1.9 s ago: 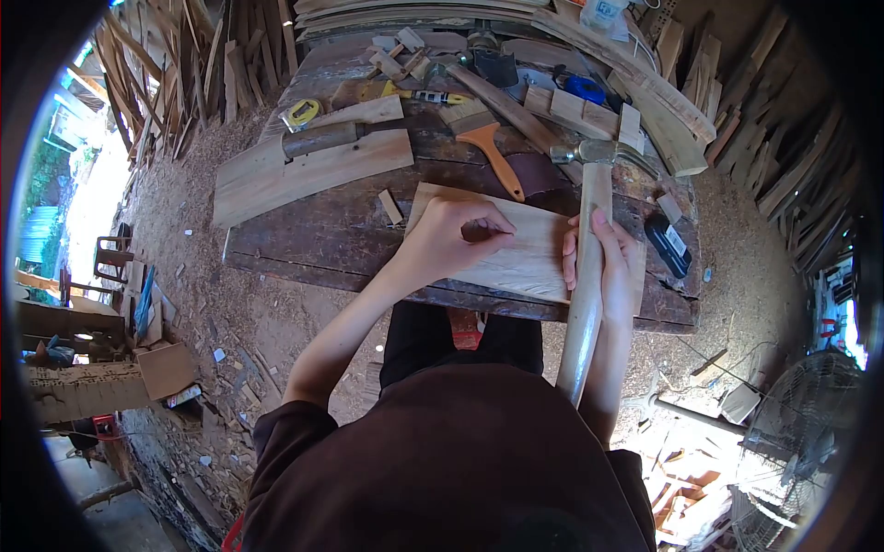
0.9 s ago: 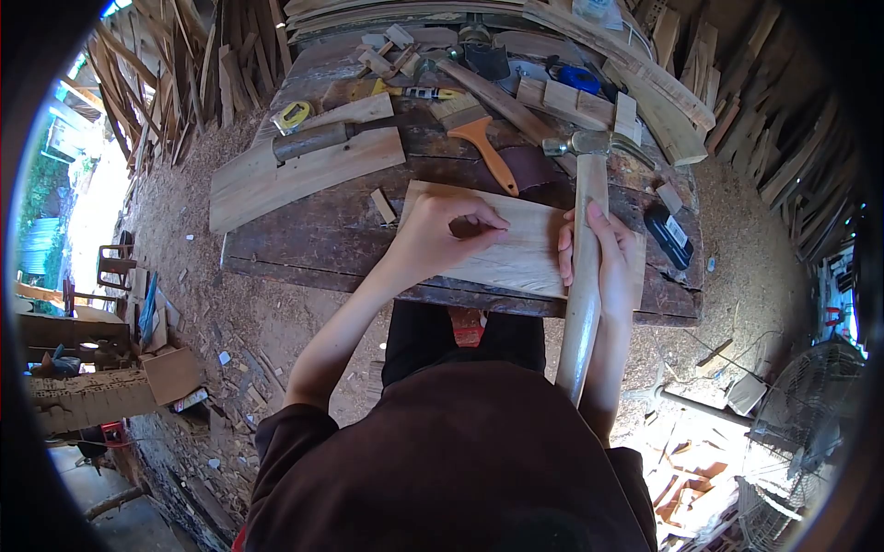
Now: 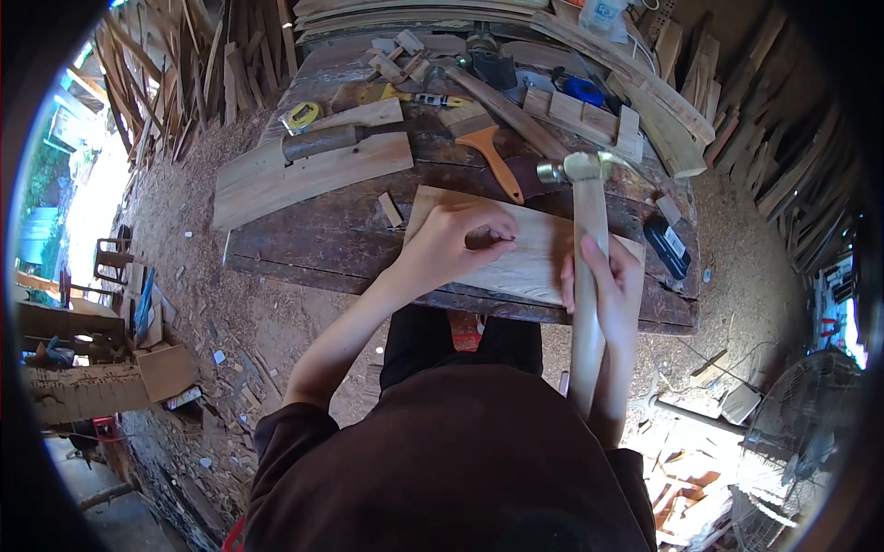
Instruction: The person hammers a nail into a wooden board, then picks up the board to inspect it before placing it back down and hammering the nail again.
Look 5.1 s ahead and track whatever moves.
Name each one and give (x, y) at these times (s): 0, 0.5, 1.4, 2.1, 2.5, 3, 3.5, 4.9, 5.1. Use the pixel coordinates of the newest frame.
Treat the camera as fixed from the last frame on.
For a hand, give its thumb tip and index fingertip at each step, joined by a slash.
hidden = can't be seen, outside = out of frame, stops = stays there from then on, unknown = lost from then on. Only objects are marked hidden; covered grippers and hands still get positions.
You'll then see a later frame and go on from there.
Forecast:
claw hammer with pale wooden handle: (590, 262) (582, 304) (604, 299) (596, 259) (597, 256) (597, 257) (596, 257) hidden (597, 257)
small metal nail: (515, 241) (516, 242) (514, 244) (516, 244) (516, 243) (496, 208) (510, 239) stops
left hand: (508, 246)/(507, 226) (508, 251)/(503, 211) (507, 251)/(500, 214) (506, 252)/(510, 243) (507, 251)/(510, 243) (493, 220)/(491, 214) (503, 245)/(502, 237) stops
right hand: (588, 239)/(573, 252) (570, 314)/(572, 316) (584, 313)/(585, 320) (606, 210)/(578, 224) stops

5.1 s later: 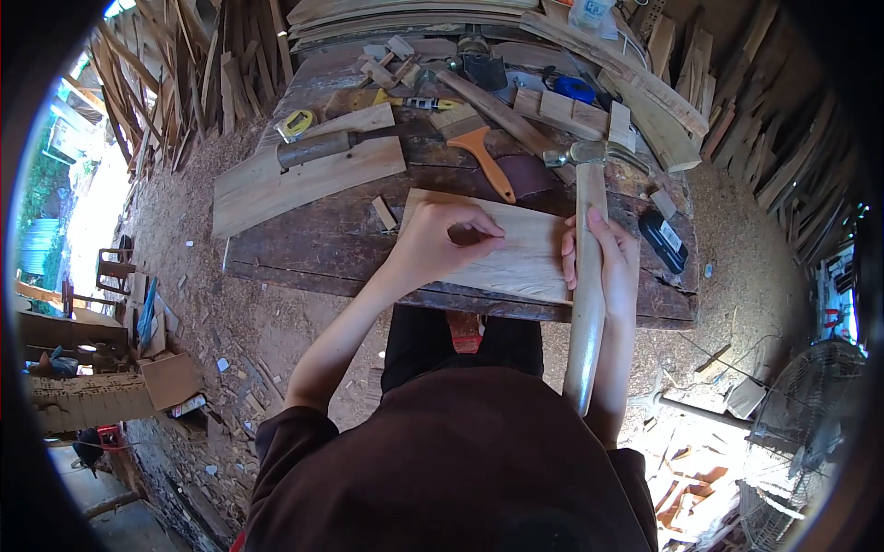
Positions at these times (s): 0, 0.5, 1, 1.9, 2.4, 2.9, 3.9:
claw hammer with pale wooden handle: (590, 253) (589, 253) (586, 270) (579, 307) (566, 304) (581, 300) (581, 265)
left hand: (496, 242)/(496, 234) (496, 245)/(496, 236) (499, 245)/(496, 234) (498, 248)/(484, 213) (498, 250)/(482, 220) (499, 251)/(481, 221) (498, 254)/(500, 244)

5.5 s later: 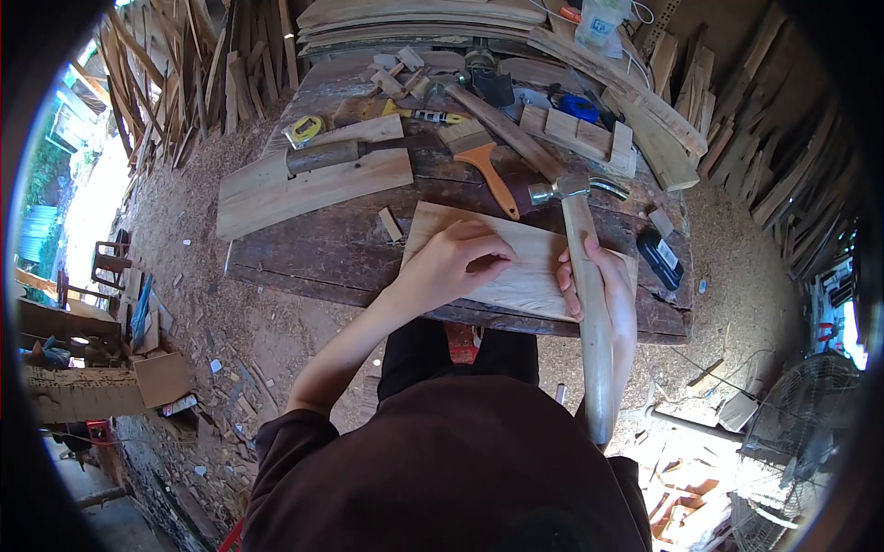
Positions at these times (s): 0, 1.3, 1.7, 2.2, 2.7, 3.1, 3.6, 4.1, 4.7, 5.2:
claw hammer with pale wooden handle: (590, 283) (589, 283) (589, 283) (590, 283) (590, 283) (591, 284) (596, 290) (597, 284) (584, 269) (582, 260)
small metal nail: (514, 261) (513, 261) (514, 260) (510, 256) (417, 199) hidden hidden hidden (477, 257) (485, 258)
left hand: (506, 268)/(510, 258) (506, 267)/(508, 260) (507, 269)/(509, 262) (502, 264)/(503, 256) (423, 202)/(418, 195) (420, 212)/(418, 211) (406, 247)/(398, 248) (414, 237)/(409, 233) (463, 263)/(462, 251) (475, 266)/(477, 253)
right hand: (593, 238)/(566, 260) (594, 236)/(565, 261) (591, 238)/(566, 262) (592, 238)/(566, 262) (592, 238)/(567, 262) (596, 238)/(569, 261) (608, 263)/(573, 281) (608, 252)/(574, 268) (590, 241)/(560, 254) (589, 237)/(560, 253)

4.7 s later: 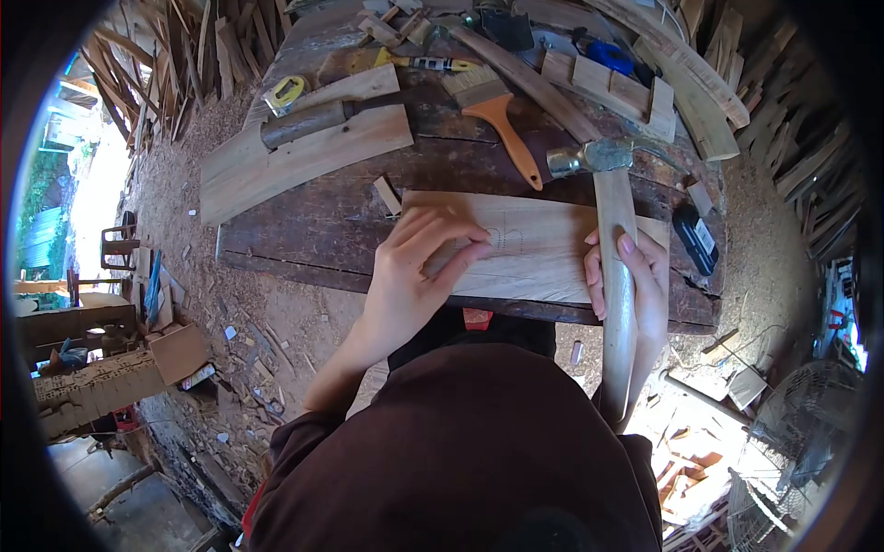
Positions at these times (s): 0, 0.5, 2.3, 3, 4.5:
claw hammer with pale wooden handle: (619, 262) (617, 251) hidden (615, 264) (631, 282)
left hand: (474, 250)/(472, 238) (488, 251)/(492, 236) unknown

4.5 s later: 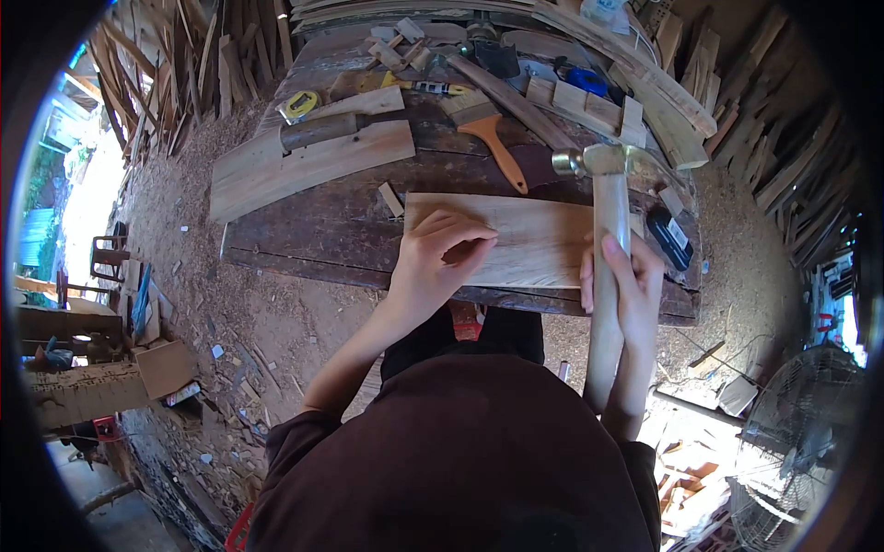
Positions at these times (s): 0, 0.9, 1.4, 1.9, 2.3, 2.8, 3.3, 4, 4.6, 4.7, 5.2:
claw hammer with pale wooden handle: (609, 258) (602, 245) (602, 244) (602, 244) (600, 244) (566, 289) (584, 292) (652, 267) (664, 263) (665, 266) (664, 281)
small metal nail: (496, 237) (499, 233) (497, 233) (499, 233) (502, 235) (498, 237) (499, 239) (375, 177) hidden hidden hidden
left hand: (486, 246)/(489, 236) (485, 242)/(488, 231) (484, 242)/(487, 232) (486, 242)/(491, 231) (484, 245)/(489, 235) (491, 245)/(479, 213) (493, 243)/(479, 213) (373, 193)/(365, 172) (384, 201)/(382, 190) (373, 206)/(369, 194) (368, 222)/(360, 211)
right hand: (605, 238)/(588, 243) (607, 209)/(582, 220) unknown

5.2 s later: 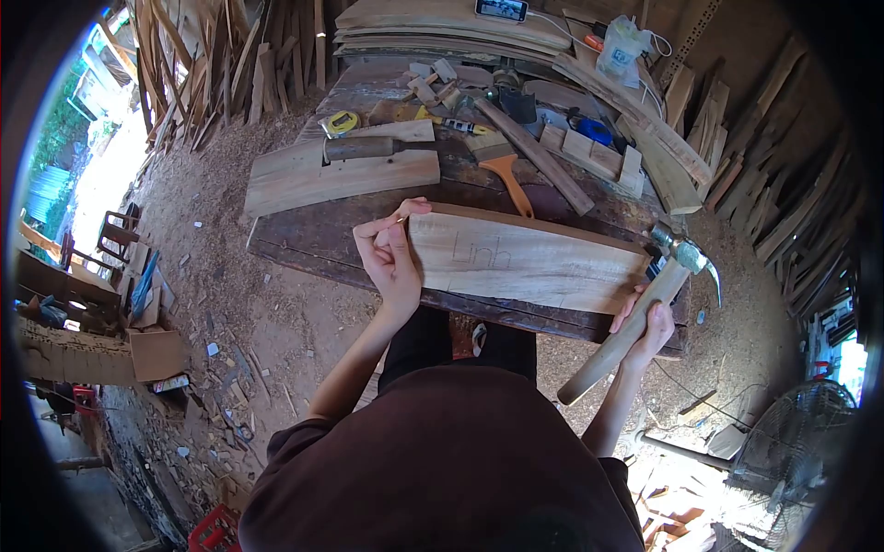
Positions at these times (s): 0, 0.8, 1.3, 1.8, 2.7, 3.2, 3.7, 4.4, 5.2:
claw hammer with pale wooden handle: (649, 305) (630, 300) (726, 361) (755, 327) (693, 341) (704, 346) (677, 368) (625, 340) (622, 339)
left hand: (400, 228)/(394, 218) (408, 206)/(411, 202) (398, 209)/(403, 206) (397, 209)/(402, 206) (403, 212)/(407, 208) (403, 212)/(407, 207) (408, 213)/(410, 214) (414, 212)/(416, 211) (411, 208)/(416, 210)
right hand: (662, 305)/(639, 286) (632, 278)/(620, 271) (716, 345)/(721, 332) (777, 374)/(778, 366) (748, 327)/(747, 301) (764, 336)/(779, 296) (671, 328)/(670, 326) (613, 293)/(618, 310) (615, 290)/(620, 311)

